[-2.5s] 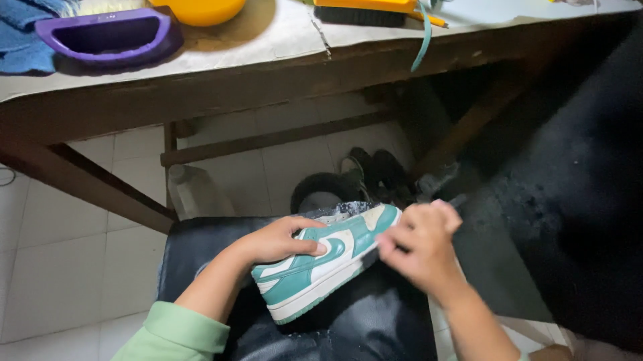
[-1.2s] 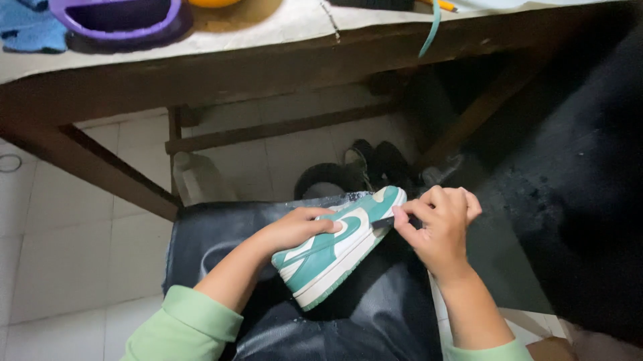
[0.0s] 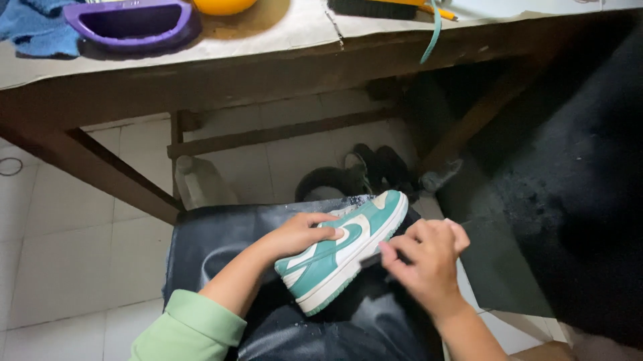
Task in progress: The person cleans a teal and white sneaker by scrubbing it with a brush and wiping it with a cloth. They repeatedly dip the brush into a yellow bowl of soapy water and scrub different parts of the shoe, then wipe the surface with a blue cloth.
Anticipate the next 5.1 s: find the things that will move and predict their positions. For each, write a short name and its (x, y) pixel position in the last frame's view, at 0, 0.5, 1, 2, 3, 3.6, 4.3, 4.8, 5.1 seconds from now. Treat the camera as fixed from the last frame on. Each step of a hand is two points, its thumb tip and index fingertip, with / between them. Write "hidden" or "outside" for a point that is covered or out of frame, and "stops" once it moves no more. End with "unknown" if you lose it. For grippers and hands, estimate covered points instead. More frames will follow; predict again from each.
teal and white sneaker: (340, 253) (338, 252) (341, 254) (330, 257) (310, 247) (321, 243) (315, 250) stops
black toothbrush: (380, 258) hidden hidden (408, 197) (383, 172) (383, 156) (398, 165) (374, 190) (375, 192)
left hand: (340, 233)/(342, 222) (335, 231)/(341, 222) (338, 232)/(340, 222) (348, 244)/(342, 218) (320, 251)/(308, 194) (332, 227)/(319, 190) (321, 234)/(305, 197) (313, 236)/(300, 202) (315, 235)/(300, 202)
right hand: (383, 246)/(390, 249) (362, 269)/(374, 267) (396, 222)/(411, 237) (406, 185)/(414, 197) (369, 167)/(381, 172) (361, 151)/(372, 159) (374, 160)/(389, 169) (348, 185)/(363, 195) (349, 187)/(362, 200)

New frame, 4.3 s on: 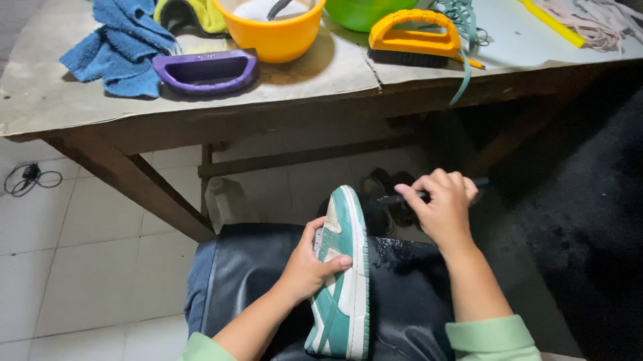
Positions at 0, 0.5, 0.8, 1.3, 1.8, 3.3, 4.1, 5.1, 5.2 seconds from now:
teal and white sneaker: (342, 275) (341, 280) (342, 279) (342, 280) (350, 281) (348, 270) (345, 262) (335, 254) (336, 254)
black toothbrush: (422, 195) (399, 218) (400, 220) (388, 241) (405, 233) (410, 227) (412, 230) (408, 243) (414, 242)
left hand: (349, 260)/(332, 222) (342, 261)/(327, 227) (344, 260)/(327, 226) (340, 257)/(324, 227) (341, 260)/(327, 236) (350, 269)/(304, 208) (346, 260)/(298, 203) (336, 252)/(286, 201) (333, 246)/(286, 203)
right hand: (399, 189)/(413, 199) (375, 213)/(388, 222) (376, 214)/(388, 227) (363, 236)/(378, 246) (384, 227)/(397, 238) (394, 221)/(409, 233) (394, 224)/(408, 237) (386, 244)/(404, 251) (395, 241)/(412, 251)

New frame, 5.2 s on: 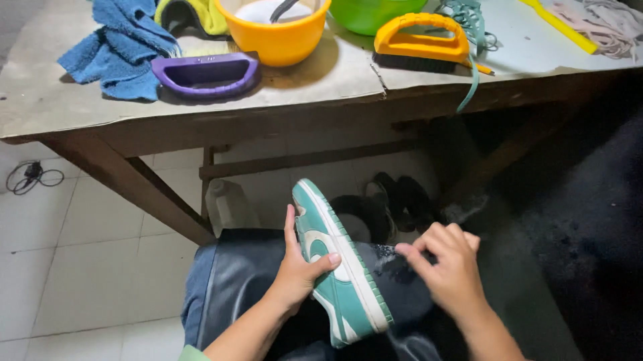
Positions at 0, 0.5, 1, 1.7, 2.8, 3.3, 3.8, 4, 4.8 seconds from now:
teal and white sneaker: (339, 263) (334, 264) (300, 231) (260, 218) (338, 304) (354, 287) (369, 315) (370, 318) (324, 259)
black toothbrush: (420, 253) (416, 240) (334, 78) (306, 3) stops
blue cloth: (119, 50) (119, 50) (119, 50) (126, 55) (348, 245) (376, 332) (372, 210) (389, 221) (424, 299)
left hand: (336, 255)/(288, 209) (315, 239)/(285, 214) (267, 201)/(302, 209) (216, 182)/(266, 187) (356, 317)/(291, 205) (364, 342)/(314, 223) (379, 356)/(317, 225) (347, 325)/(364, 275) (301, 270)/(311, 236)
right hand: (400, 251)/(417, 262) (394, 233)/(411, 248) (345, 78)/(342, 60) (94, 62)/(141, 22) (348, 229)/(343, 186) outside/(374, 314) (375, 204)/(366, 197) (399, 219)/(382, 212) (454, 283)/(447, 259)

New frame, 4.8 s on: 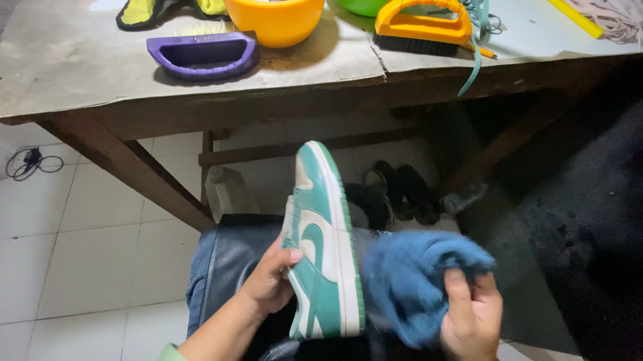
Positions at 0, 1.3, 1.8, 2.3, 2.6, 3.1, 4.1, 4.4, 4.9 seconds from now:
teal and white sneaker: (323, 243) (356, 267) (340, 260) (360, 282) (380, 274) (336, 266) (299, 269) (250, 227) (235, 222)
blue cloth: (420, 281) hidden hidden (356, 219) (430, 218) (357, 250) (327, 249) (54, 32) hidden
left hand: (301, 253)/(311, 221) (327, 303)/(335, 225) (330, 299)/(319, 216) (367, 302)/(347, 225) (370, 309)/(351, 227) (337, 284)/(313, 225) (287, 241)/(315, 253) (240, 222)/(274, 230) (212, 204)/(252, 211)
right hand: (450, 265)/(443, 243) (394, 190)/(384, 184) (406, 220)/(397, 213) (367, 239)/(352, 219) (454, 228)/(447, 216) (367, 284)/(376, 244) (357, 231)/(334, 226) (123, 23)/outside (299, 14)/(300, 18)

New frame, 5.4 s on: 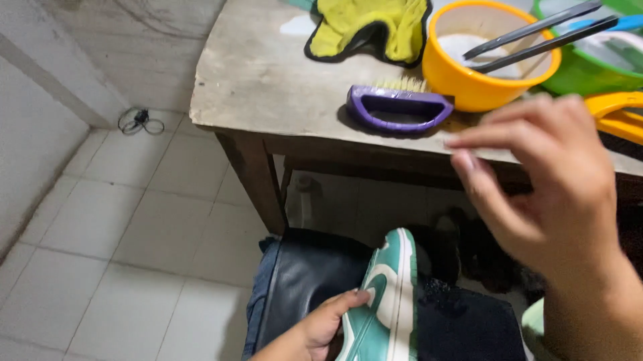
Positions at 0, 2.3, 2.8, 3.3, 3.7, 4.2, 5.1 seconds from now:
teal and white sneaker: (382, 301) hidden (368, 251) (418, 314) outside (435, 360) (406, 256)
black toothbrush: (545, 46) (545, 46) (486, 63) (529, 51) (516, 66) (514, 41) (507, 39)
yellow and grey cloth: (370, 28) outside (288, 74) stops
right hand: (459, 149)/(458, 143) (327, 26)/outside (490, 53)/(491, 49) (572, 58)/(535, 38) (558, 50)/(518, 54) (547, 26)/(522, 26) (520, 38)/(504, 37)

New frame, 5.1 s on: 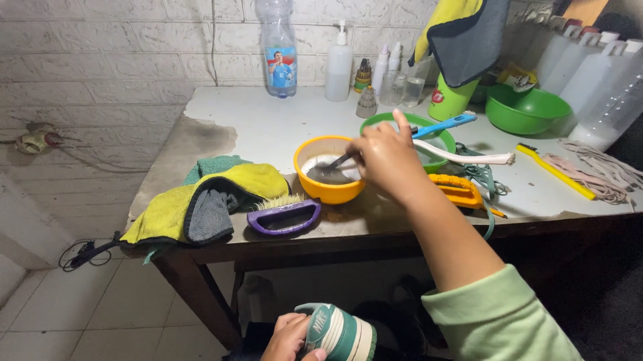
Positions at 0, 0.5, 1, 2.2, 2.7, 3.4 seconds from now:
teal and white sneaker: (337, 333) (336, 328) (342, 317) (365, 360) stops
black toothbrush: (347, 158) (363, 156) (362, 164) (454, 338) (446, 325) (444, 329)
left hand: (325, 352)/(327, 331) (323, 348)/(327, 326) (336, 314)/(342, 299) (362, 332)/(343, 356) (364, 330)/(352, 349) (362, 332)/(348, 356)
right hand: (352, 157)/(346, 157) (368, 162)/(360, 154) (373, 172)/(359, 160) (429, 335)/(449, 344) (410, 327)/(429, 330) (413, 326)/(432, 341)

